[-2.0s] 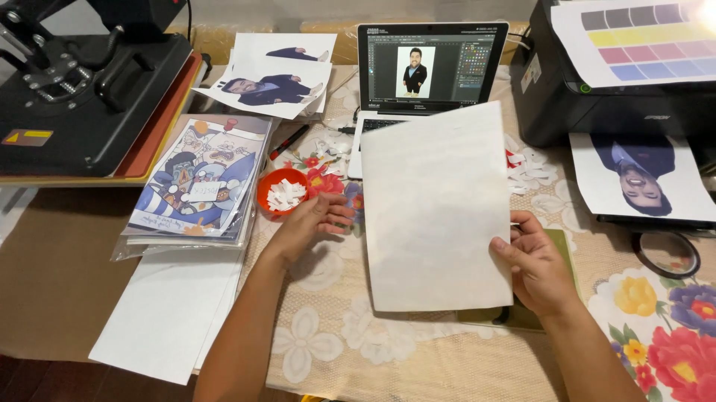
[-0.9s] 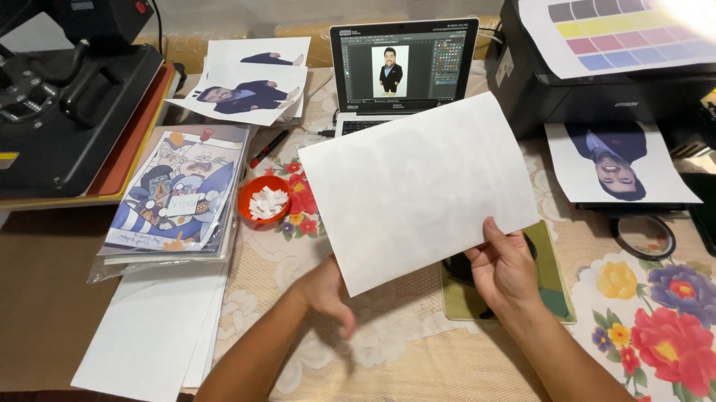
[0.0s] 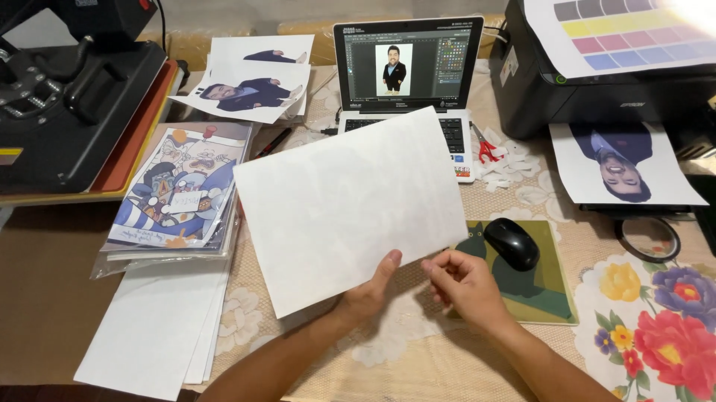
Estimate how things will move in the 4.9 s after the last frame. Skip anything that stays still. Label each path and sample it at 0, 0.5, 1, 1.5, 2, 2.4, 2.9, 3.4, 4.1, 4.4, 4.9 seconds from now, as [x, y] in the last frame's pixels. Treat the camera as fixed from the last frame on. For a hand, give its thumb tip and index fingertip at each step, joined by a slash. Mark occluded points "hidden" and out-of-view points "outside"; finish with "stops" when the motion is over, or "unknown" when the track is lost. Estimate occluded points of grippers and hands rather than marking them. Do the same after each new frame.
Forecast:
white paper sheet: [352, 209] [355, 218] [352, 219] [354, 220] [353, 224] [348, 223] [348, 225] [368, 224] [374, 215] [372, 211] [389, 226]
left hand: [384, 257]/[404, 251] [409, 267]/[436, 277] [405, 267]/[410, 266] [408, 269]/[426, 270] [407, 269]/[416, 267] [405, 268]/[400, 257] [406, 270]/[404, 256] [403, 261]/[386, 286] [394, 254]/[396, 255] [389, 250]/[395, 255] [394, 260]/[405, 264]
right hand: [425, 266]/[427, 278] [427, 269]/[434, 260] [430, 268]/[438, 265] [430, 267]/[434, 260] [438, 267]/[436, 272] [428, 265]/[430, 257] [432, 262]/[432, 256] [432, 266]/[437, 269] [423, 288]/[429, 278] [425, 288]/[430, 282] [434, 284]/[432, 286]

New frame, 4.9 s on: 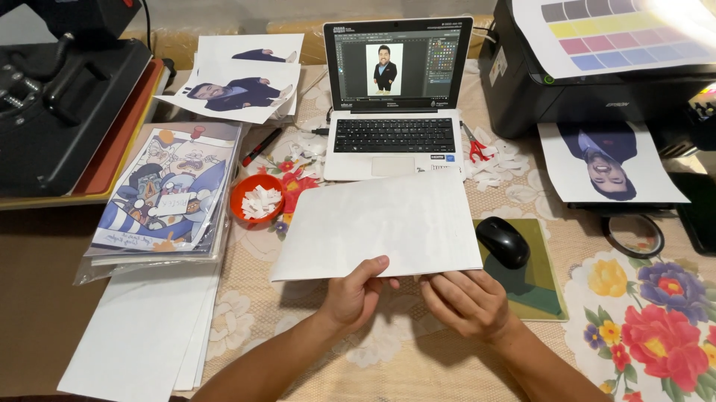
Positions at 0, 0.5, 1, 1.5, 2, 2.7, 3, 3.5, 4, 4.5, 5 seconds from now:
white paper sheet: [380, 227] [372, 223] [339, 201] [384, 269] [388, 285] stops
small white tape strip: [422, 281] [430, 291] [438, 302] [445, 250] [432, 248] [415, 260] [418, 260] [420, 258] [418, 260] stops
left hand: [386, 260]/[397, 264] [377, 257]/[383, 263] [355, 252]/[367, 269] [338, 287]/[353, 262] [339, 288]/[322, 275] [289, 181]/[299, 188] [306, 180]/[316, 179] [314, 176]/[316, 176] [291, 167]/[299, 153] [309, 157]/[305, 159] [290, 152]/[295, 156]
right hand: [425, 283]/[424, 285] [429, 278]/[426, 284] [443, 308]/[451, 307] [454, 252]/[476, 244] [436, 254]/[455, 236] [421, 267]/[430, 253] [424, 265]/[432, 252] [423, 264]/[431, 250] [421, 267]/[428, 252] stops

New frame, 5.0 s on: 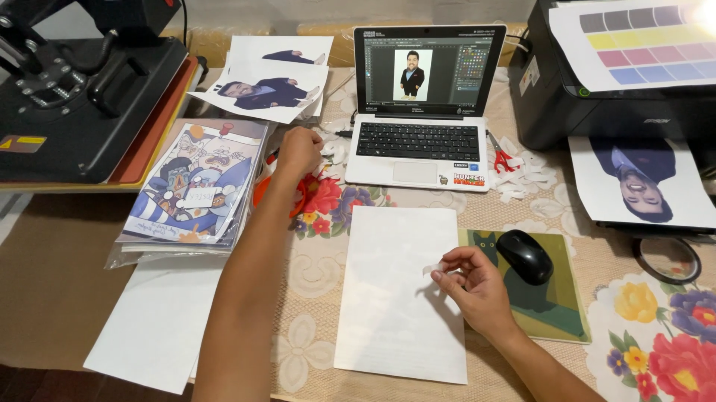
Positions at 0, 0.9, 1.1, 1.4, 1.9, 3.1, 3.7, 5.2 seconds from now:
small white tape strip: [431, 268] [454, 263] [456, 264] [456, 264] [456, 264] [453, 266] [455, 264] [460, 260]
left hand: [311, 151]/[317, 155] [433, 260]/[441, 246] [436, 264]/[434, 245] [437, 266]/[435, 246] [437, 267]/[434, 248] [434, 272]/[434, 251] [443, 269]/[449, 262] [450, 271]/[455, 263]
right hand: [437, 275]/[444, 262] [452, 271]/[468, 256] [449, 272]/[465, 257] [448, 270]/[463, 257] [447, 271]/[464, 259] [446, 272]/[460, 259] [454, 269]/[472, 259] [470, 258]/[487, 242]

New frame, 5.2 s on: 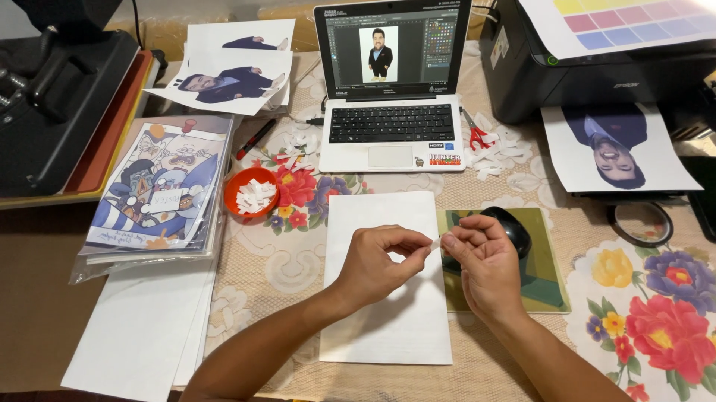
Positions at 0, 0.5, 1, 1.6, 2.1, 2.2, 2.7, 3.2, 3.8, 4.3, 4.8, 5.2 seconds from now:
small white tape strip: [436, 242] [431, 251] [436, 249] [439, 252] [443, 254] [436, 256] [439, 258] [428, 258] [263, 182] hidden hidden hidden
left hand: [426, 255]/[430, 246] [427, 255]/[428, 246] [428, 258]/[428, 233] [440, 259]/[434, 266] [433, 261]/[431, 263] [433, 263]/[429, 266] [416, 255]/[422, 262] [424, 268]/[422, 271] [251, 195]/[256, 210] [234, 186]/[244, 183] [328, 234]/[319, 219] [342, 223]/[321, 207]
right hand: [448, 239]/[464, 221] [431, 248]/[433, 237] [449, 235]/[436, 247] [450, 236]/[436, 254] [449, 258]/[431, 252] [442, 250]/[433, 259] [450, 238]/[434, 254] [443, 245]/[435, 259] [410, 264]/[411, 251] [428, 243]/[432, 225] [426, 247]/[437, 225] [433, 240]/[441, 221]

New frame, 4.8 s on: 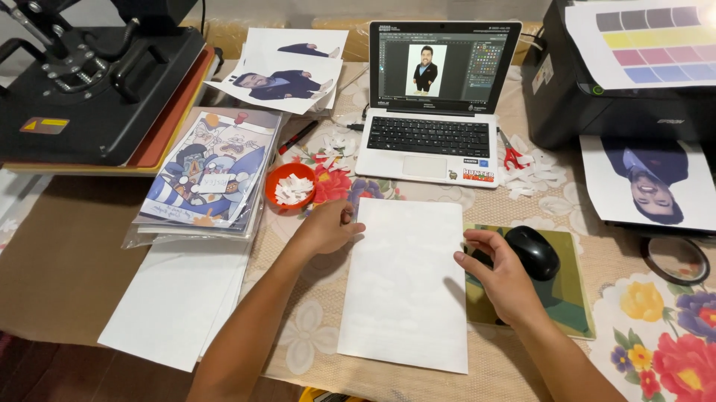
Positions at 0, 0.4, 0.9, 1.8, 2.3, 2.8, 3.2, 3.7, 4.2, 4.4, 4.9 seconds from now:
white paper sheet: [406, 280] [406, 280] [408, 288] [437, 190] [399, 168] [398, 164] [401, 177] [435, 199] [409, 189] [381, 185] [408, 269]
small white tape strip: hidden hidden hidden hidden hidden hidden [448, 265] [457, 270] [468, 275] [478, 294] [470, 255]
left hand: [361, 233]/[353, 218] [376, 224]/[355, 207] [412, 249]/[411, 200] [359, 198]/[362, 179] [376, 236]/[378, 228] [380, 241]/[385, 232] [380, 221]/[373, 210] [390, 235]/[395, 213] [369, 224]/[369, 200] [356, 237]/[355, 209] [379, 294]/[363, 260]
right hand: [455, 256]/[467, 237] [463, 250]/[471, 234] [458, 253]/[469, 234] [472, 247]/[480, 225] [454, 261]/[475, 230] [450, 261]/[450, 257] [462, 267]/[456, 268] [476, 287]/[467, 287] [477, 281]/[474, 290] [484, 291]/[488, 309] [474, 262]/[486, 252]

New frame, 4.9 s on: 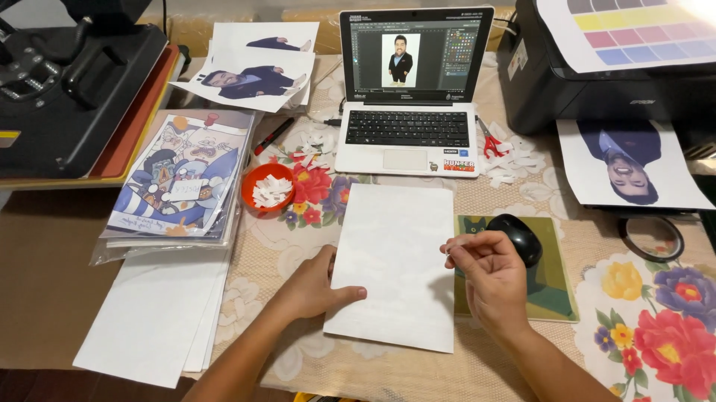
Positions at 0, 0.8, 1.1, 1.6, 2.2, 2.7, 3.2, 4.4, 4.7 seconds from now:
small white tape strip: [453, 247] [429, 255] [429, 255] [430, 255] [440, 249] [449, 243] [443, 249] [452, 245] [450, 244]
small white backing paper strip: hidden hidden hidden [333, 163] [427, 230] [442, 243] [435, 250] hidden hidden
left hand: [365, 292]/[348, 258] [292, 155]/[302, 157] [298, 162]/[294, 166] [330, 163]/[329, 164] [415, 247]/[421, 231] [433, 264]/[435, 238] [430, 248]/[433, 244] [444, 252]/[446, 244] [444, 250]/[446, 236]
right hand: [457, 253]/[469, 243] [430, 264]/[446, 246] [429, 266]/[444, 247] [433, 264]/[446, 246] [442, 259]/[454, 236] [445, 257]/[470, 229] [439, 260]/[465, 234] [459, 253]/[483, 238] [457, 251]/[483, 235]

